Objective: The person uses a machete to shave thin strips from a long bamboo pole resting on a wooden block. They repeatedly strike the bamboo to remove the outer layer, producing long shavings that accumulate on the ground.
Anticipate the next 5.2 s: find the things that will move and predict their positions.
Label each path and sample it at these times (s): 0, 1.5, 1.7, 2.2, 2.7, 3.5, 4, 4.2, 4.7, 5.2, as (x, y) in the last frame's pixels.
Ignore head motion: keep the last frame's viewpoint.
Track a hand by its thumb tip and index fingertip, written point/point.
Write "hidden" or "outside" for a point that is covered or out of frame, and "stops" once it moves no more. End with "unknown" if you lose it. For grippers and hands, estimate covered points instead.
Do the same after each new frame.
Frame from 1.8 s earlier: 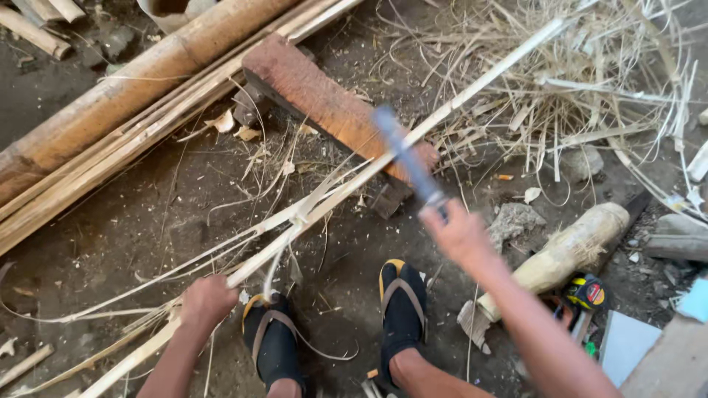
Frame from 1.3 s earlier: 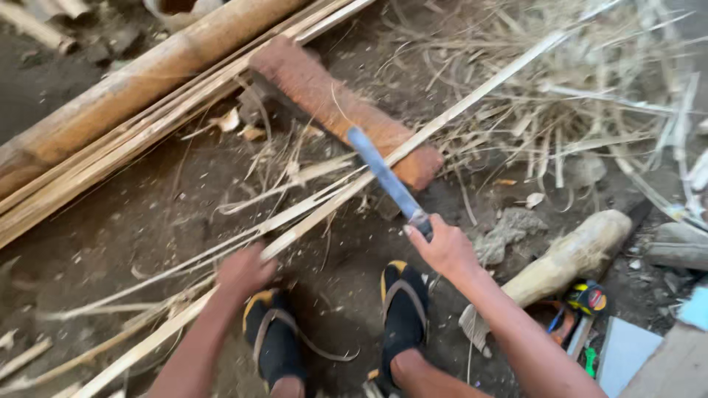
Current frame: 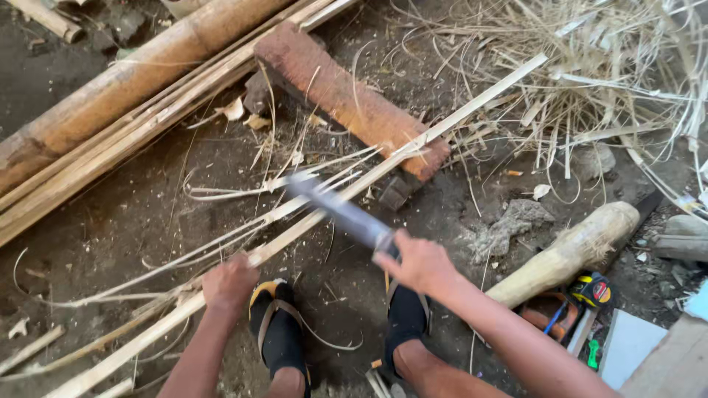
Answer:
bunch of bamboo shavings: (282, 210) (282, 210) (282, 210) (282, 210) (282, 210) (282, 210) (282, 210) (282, 210) (479, 82) (474, 69)
left hand: (242, 272)/(238, 272) (229, 193)/(217, 189) (361, 196)/(339, 194) (318, 235)/(306, 218) (317, 176)/(296, 147) (339, 196)/(321, 162) (331, 244)/(336, 236) (333, 191)/(334, 189) (470, 91)/(451, 40) (369, 198)/(363, 200)
right hand: (386, 254)/(406, 238) (427, 207)/(431, 221) (417, 206)/(421, 222) (401, 201)/(401, 212) (406, 208)/(403, 219) (406, 211)/(403, 222) (416, 211)/(411, 220) (440, 205)/(431, 214) (461, 203)/(449, 214) (450, 217)/(453, 203)

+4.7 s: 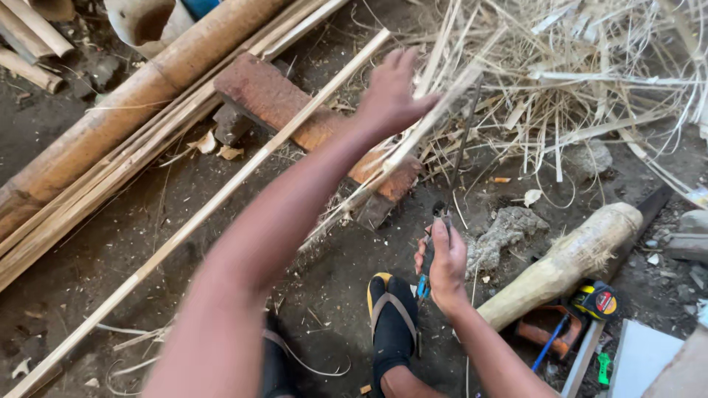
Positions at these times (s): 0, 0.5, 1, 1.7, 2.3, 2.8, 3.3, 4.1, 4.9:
bunch of bamboo shavings: (426, 105) (433, 81) stops
left hand: (437, 105)/(413, 54) (350, 218)/(346, 220) (369, 196)/(363, 195) (353, 210)/(380, 184) (228, 207)/(212, 207) (259, 206)/(257, 221) (282, 189)/(270, 184) (245, 216)/(215, 198) (264, 254)/(229, 216)
right hand: (437, 223)/(428, 233) (424, 239)/(429, 222) (419, 225)/(422, 243) (425, 223)/(419, 235) (413, 210)/(410, 221) (407, 227)/(409, 245) (396, 205)/(395, 226) (424, 214)/(413, 231) (408, 219)/(402, 233)

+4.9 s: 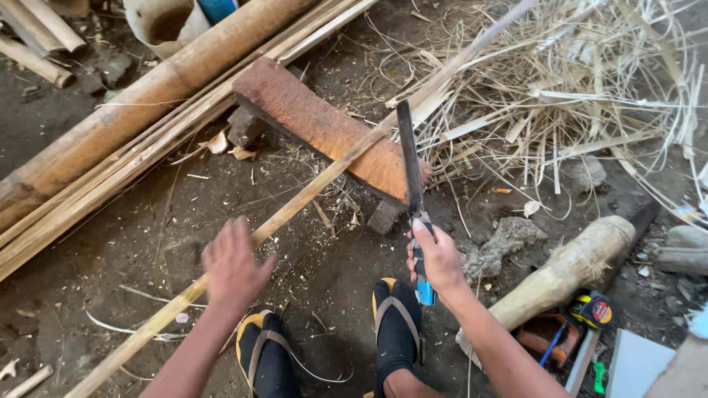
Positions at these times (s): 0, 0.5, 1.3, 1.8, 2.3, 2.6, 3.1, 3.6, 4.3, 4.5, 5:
left hand: (272, 256)/(240, 216) (380, 198)/(364, 153) (326, 207)/(325, 222) (280, 264)/(272, 273) (266, 280)/(263, 292) (253, 295)/(248, 302) (265, 277)/(258, 285) (254, 295)/(248, 310) (230, 326)/(226, 336) (260, 280)/(249, 286) (266, 276)/(259, 282)
right hand: (419, 225)/(411, 238) (411, 225)/(410, 239) (393, 247)/(414, 224) (374, 256)/(393, 247) (367, 267)/(386, 248) (379, 248)/(401, 238) (365, 259)/(390, 248) (359, 274)/(374, 249) (453, 152)/(478, 161) (433, 192)/(458, 195) (391, 230)/(415, 227)

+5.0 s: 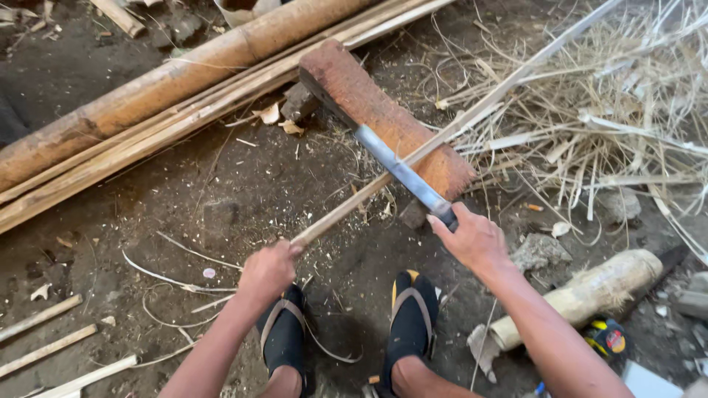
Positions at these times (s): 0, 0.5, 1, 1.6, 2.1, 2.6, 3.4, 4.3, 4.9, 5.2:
left hand: (294, 250)/(285, 254) (261, 269)/(253, 277) (297, 247)/(289, 252) (233, 289)/(233, 284) (375, 193)/(372, 196) (323, 234)/(311, 242) (277, 259)/(268, 265) (246, 278)/(236, 283) (308, 245)/(294, 250) (305, 250)/(299, 258)
right hand: (425, 225)/(447, 227) (460, 194)/(478, 209) (405, 252)/(427, 246) (408, 251)/(422, 238) (435, 216)/(453, 221) (405, 244)/(422, 228) (411, 227)/(434, 224) (394, 262)/(413, 247) (373, 276)/(391, 261) (374, 278)/(395, 262)

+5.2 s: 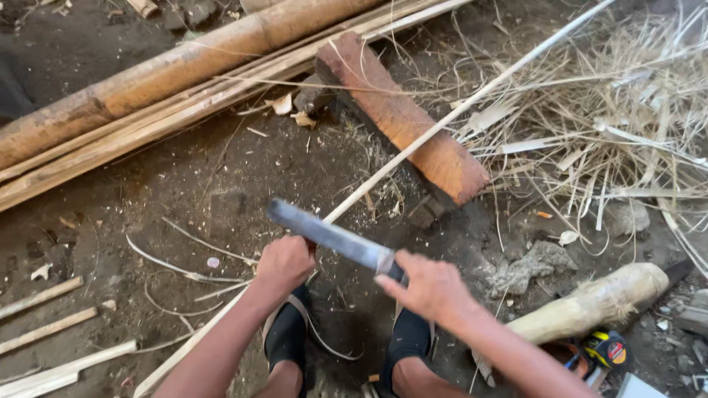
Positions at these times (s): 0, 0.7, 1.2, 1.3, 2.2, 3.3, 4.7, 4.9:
left hand: (311, 245)/(305, 253) (272, 266)/(261, 271) (209, 296)/(205, 299) (226, 284)/(219, 288) (278, 233)/(261, 243) (326, 216)/(317, 224) (296, 238)/(290, 241) (252, 263)/(242, 265)
right hand: (381, 277)/(403, 262) (420, 228)/(438, 220) (468, 192)/(490, 196) (473, 181)/(497, 179) (425, 213)/(441, 218) (439, 251)/(449, 227) (419, 255)/(436, 246) (479, 211)/(500, 211)

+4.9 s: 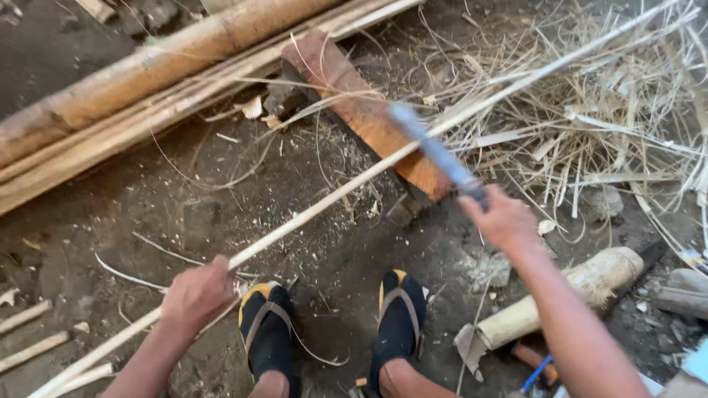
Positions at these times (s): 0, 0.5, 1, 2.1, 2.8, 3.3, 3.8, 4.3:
left hand: (230, 272)/(219, 275) (196, 282)/(189, 285) (290, 217)/(282, 226) (204, 263)/(197, 264) (298, 217)/(298, 217) (231, 258)/(222, 265) (196, 279)/(189, 282) (291, 224)/(288, 226)
right hand: (456, 205)/(477, 204) (493, 182)/(510, 198) (374, 256)/(392, 245) (444, 196)/(458, 191) (393, 238)/(411, 224) (465, 172)/(484, 172) (490, 164)/(504, 171) (385, 247)/(402, 233)

